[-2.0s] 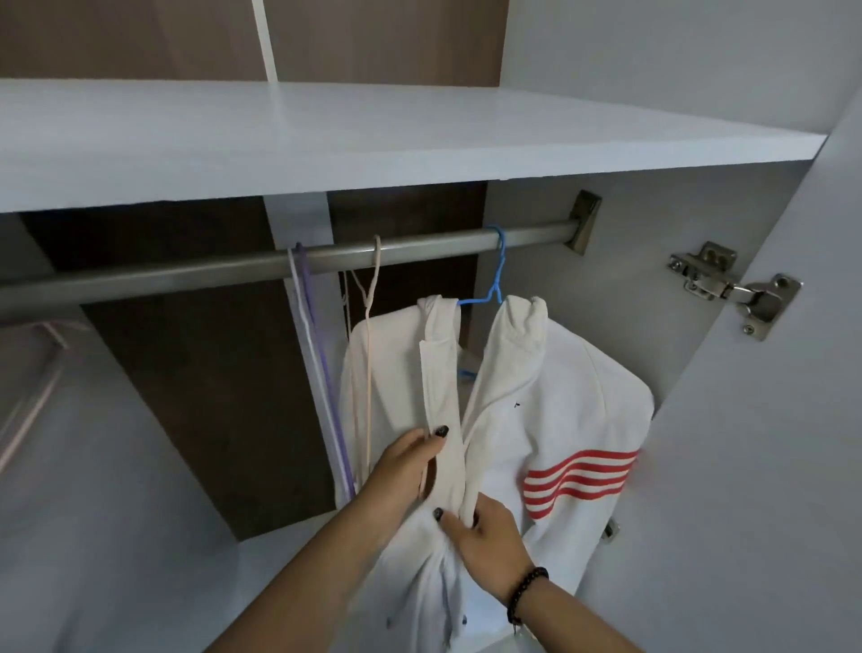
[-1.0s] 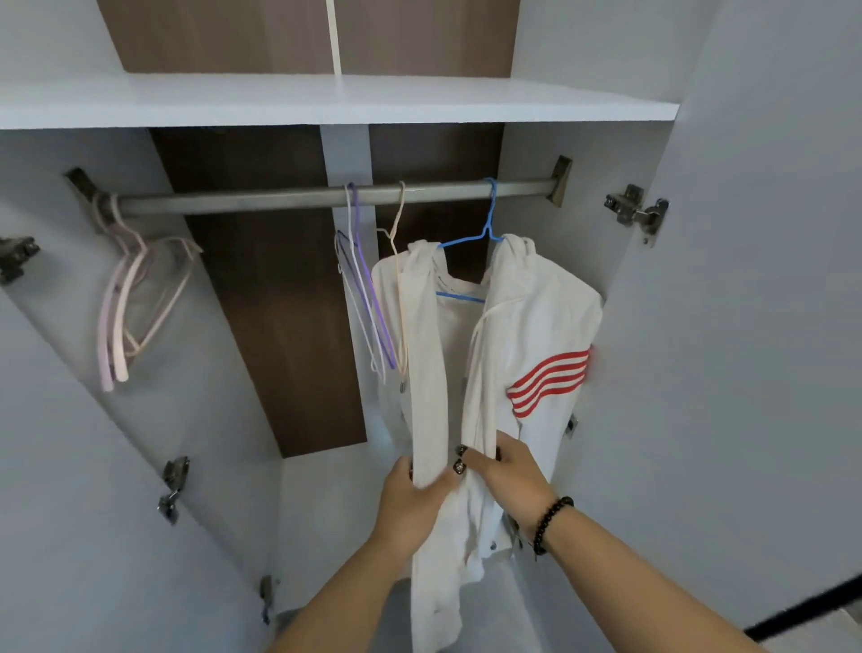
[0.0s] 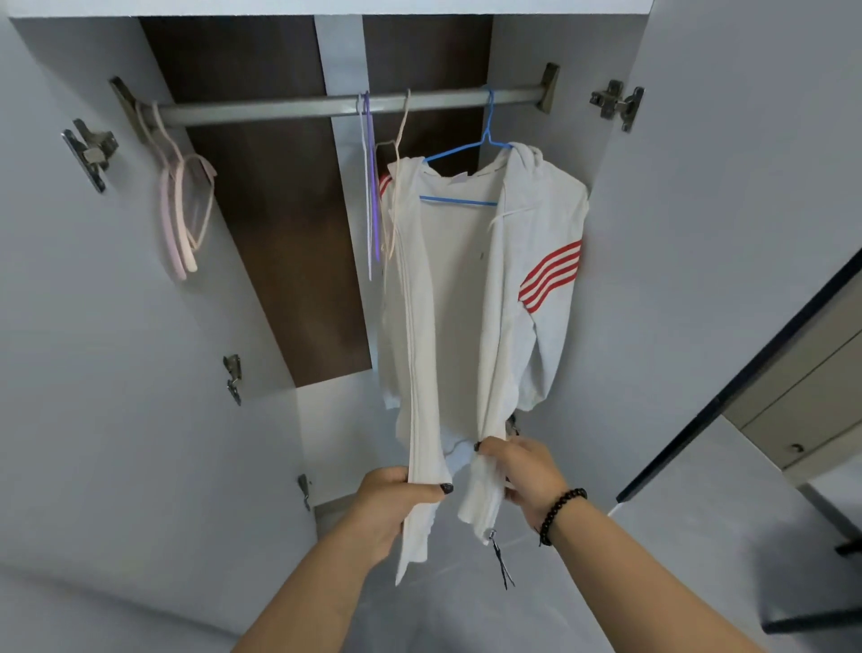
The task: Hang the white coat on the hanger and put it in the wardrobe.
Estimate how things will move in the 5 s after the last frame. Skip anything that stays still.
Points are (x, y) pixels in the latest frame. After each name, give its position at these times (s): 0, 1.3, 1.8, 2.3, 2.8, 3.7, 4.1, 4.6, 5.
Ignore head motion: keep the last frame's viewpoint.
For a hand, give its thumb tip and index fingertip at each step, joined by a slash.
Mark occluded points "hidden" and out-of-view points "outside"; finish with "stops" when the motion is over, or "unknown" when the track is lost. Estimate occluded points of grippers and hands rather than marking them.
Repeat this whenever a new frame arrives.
white hooded coat with red stripes: (474, 316) (530, 308) (516, 301) (537, 310) (537, 309) (532, 309) (529, 310) (516, 311) (499, 304)
left hand: (445, 497)/(441, 493) (557, 515)/(544, 502) (515, 522)/(511, 522) (555, 506)/(542, 488) (556, 491)/(550, 493) (549, 494)/(539, 503) (554, 505)/(544, 510) (527, 503)/(523, 496) (489, 492)/(486, 474)
right hand: (475, 451)/(489, 457) (532, 506)/(523, 497) (537, 524)/(534, 520) (579, 526)/(577, 520) (575, 525)/(563, 510) (562, 523)/(558, 516) (557, 516)/(558, 507) (542, 500)/(523, 534) (520, 472)/(528, 488)

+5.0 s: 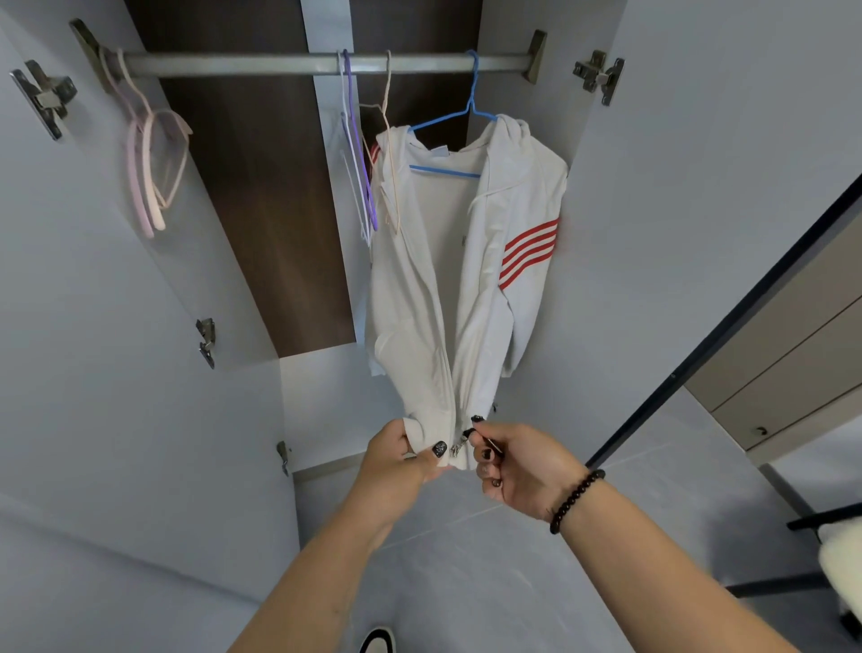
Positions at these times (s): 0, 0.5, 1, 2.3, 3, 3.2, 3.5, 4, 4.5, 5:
white hooded coat with red stripes: (458, 269) (441, 262) (421, 250) (464, 226) (462, 221) (458, 213) (460, 207) (465, 219) stops
left hand: (440, 448)/(438, 432) (404, 427)/(407, 402) (395, 390)/(376, 368) (449, 303)/(432, 314) (439, 308)/(420, 314) (464, 275)/(446, 261) (472, 276)/(475, 244) (475, 297)/(469, 300) (456, 283)/(456, 254) (432, 311)/(434, 292)
right hand: (469, 430)/(472, 444) (444, 384)/(445, 382) (399, 363)/(396, 365) (461, 287)/(465, 282) (467, 256)/(473, 250) (469, 257)/(473, 256) (480, 261)/(482, 259) (484, 276)/(485, 276) (475, 264)/(479, 257) (475, 234)/(476, 233)

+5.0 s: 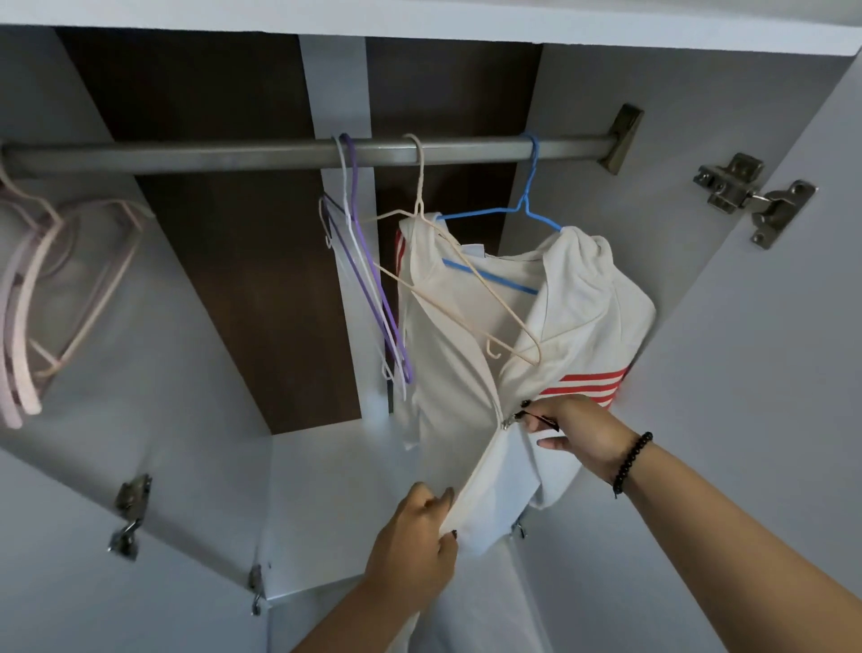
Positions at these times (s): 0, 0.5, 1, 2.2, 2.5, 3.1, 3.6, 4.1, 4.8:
white hooded coat with red stripes: (505, 384) (530, 369) (524, 368) (490, 350) (485, 349) (481, 334) (465, 327) (486, 314) (498, 313)
thin peach wire hanger: (438, 276) (439, 274) (427, 282) (370, 258) (347, 263) stops
left hand: (453, 526)/(457, 480) (488, 377)/(492, 363) (488, 319)/(478, 327) (408, 357)/(419, 340) (419, 381)/(410, 367) (471, 393)/(431, 400) (464, 349)/(442, 351) (476, 339)/(447, 339) (489, 282)/(479, 283)
right hand: (526, 415)/(530, 424) (555, 418)/(568, 429) (540, 433)/(540, 440) (462, 435)/(456, 445) (455, 413)/(449, 427) (490, 333)/(486, 338) (484, 294)/(476, 301) (508, 269)/(496, 277) (523, 285)/(515, 291)

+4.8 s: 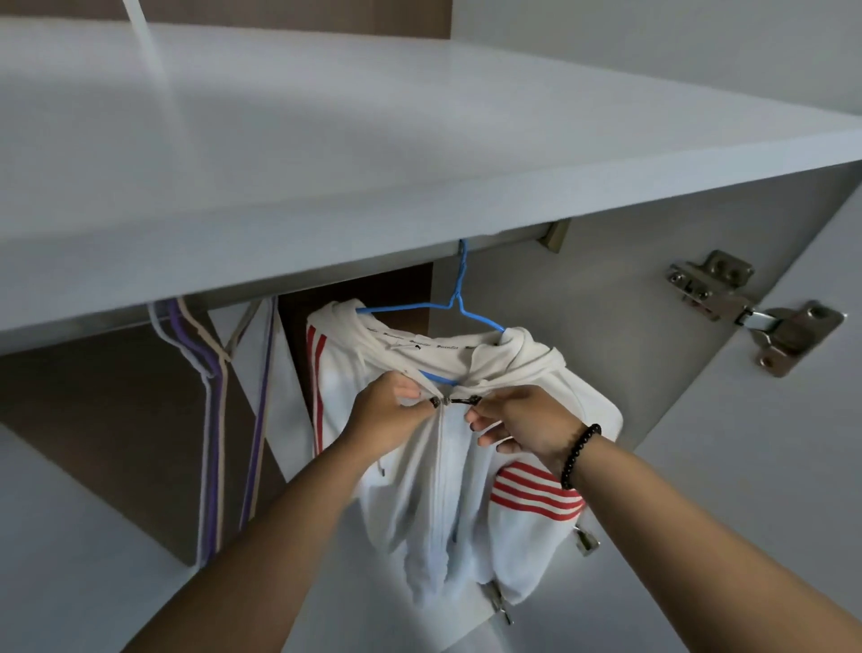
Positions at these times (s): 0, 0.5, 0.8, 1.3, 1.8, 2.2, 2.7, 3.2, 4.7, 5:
white hooded coat with red stripes: (451, 444) (450, 427) (454, 429) (450, 467) (436, 455) (420, 441) (451, 442) (458, 443) (462, 480) (433, 480)
left hand: (432, 397)/(420, 396) (393, 314)/(391, 327) (407, 332)/(396, 344) (399, 441)/(388, 451) (384, 372)/(378, 382) (371, 303)/(355, 333) (390, 428)/(389, 420) (375, 460)/(388, 442) (429, 511)/(421, 504) (430, 506)/(377, 538)
right hand: (477, 410)/(470, 424) (531, 374)/(536, 332) (529, 391)/(533, 385) (526, 445)/(510, 452) (525, 346)/(527, 350) (525, 364)/(540, 383) (547, 415)/(548, 399) (412, 452)/(429, 445) (416, 503)/(412, 511) (448, 426)/(447, 433)

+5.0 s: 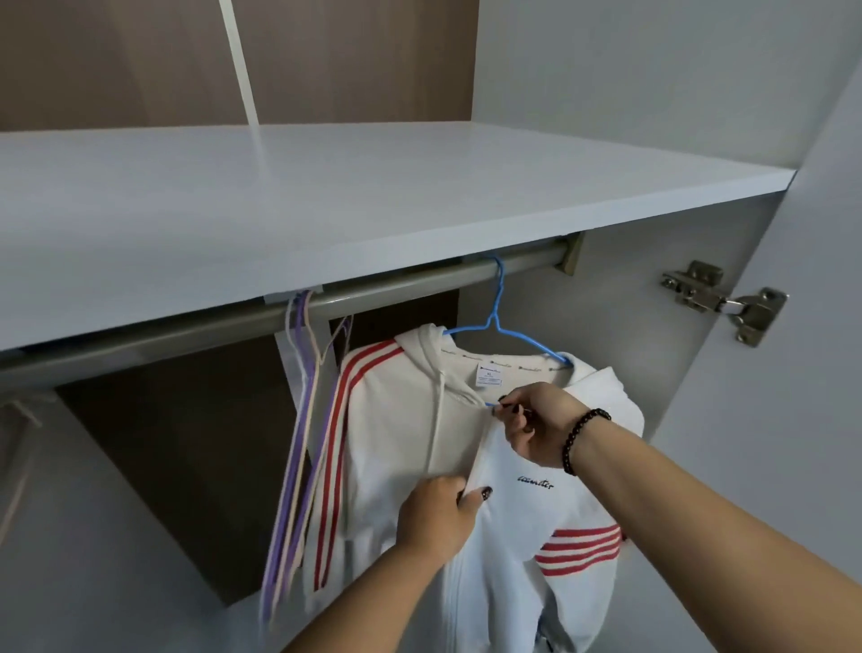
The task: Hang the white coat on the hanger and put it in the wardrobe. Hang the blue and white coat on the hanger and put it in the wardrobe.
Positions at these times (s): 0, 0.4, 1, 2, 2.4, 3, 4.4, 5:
white hooded coat with red stripes: (478, 478) (463, 469) (485, 451) stops
left hand: (486, 484)/(446, 510) (433, 497)/(439, 512) (425, 525)/(440, 528) outside unknown
right hand: (500, 410)/(503, 410) (486, 468)/(473, 472) (533, 522)/(520, 526) outside unknown

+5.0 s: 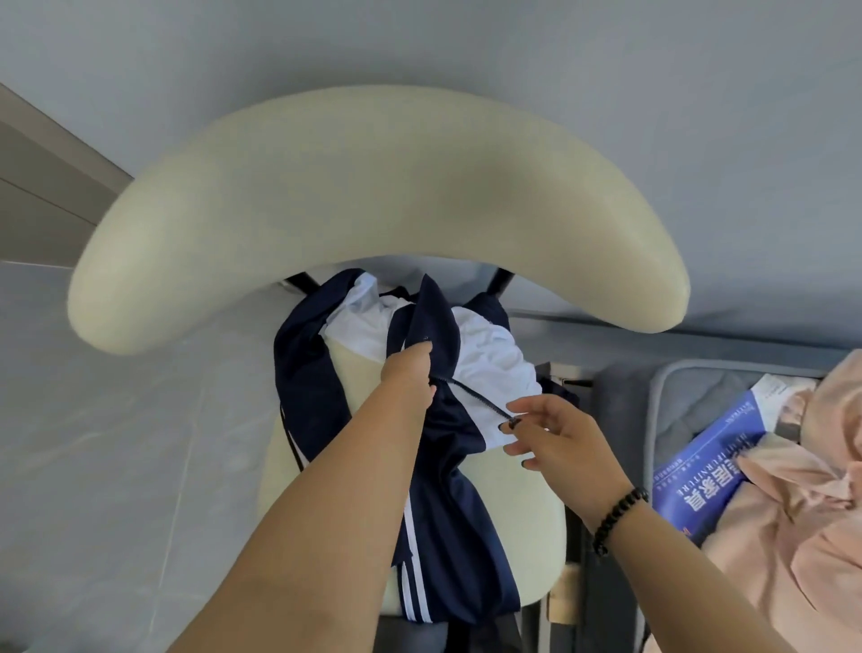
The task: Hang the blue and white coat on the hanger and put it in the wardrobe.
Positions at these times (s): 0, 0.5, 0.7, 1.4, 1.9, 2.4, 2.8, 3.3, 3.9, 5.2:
navy blue and white coat: (438, 424) (427, 427) (420, 437) outside hidden hidden hidden hidden hidden hidden
left hand: (433, 344)/(421, 357) (390, 364)/(397, 361) (386, 369)/(408, 358) unknown
right hand: (515, 425)/(506, 413) (530, 419)/(526, 405) (520, 422)/(516, 399) outside unknown

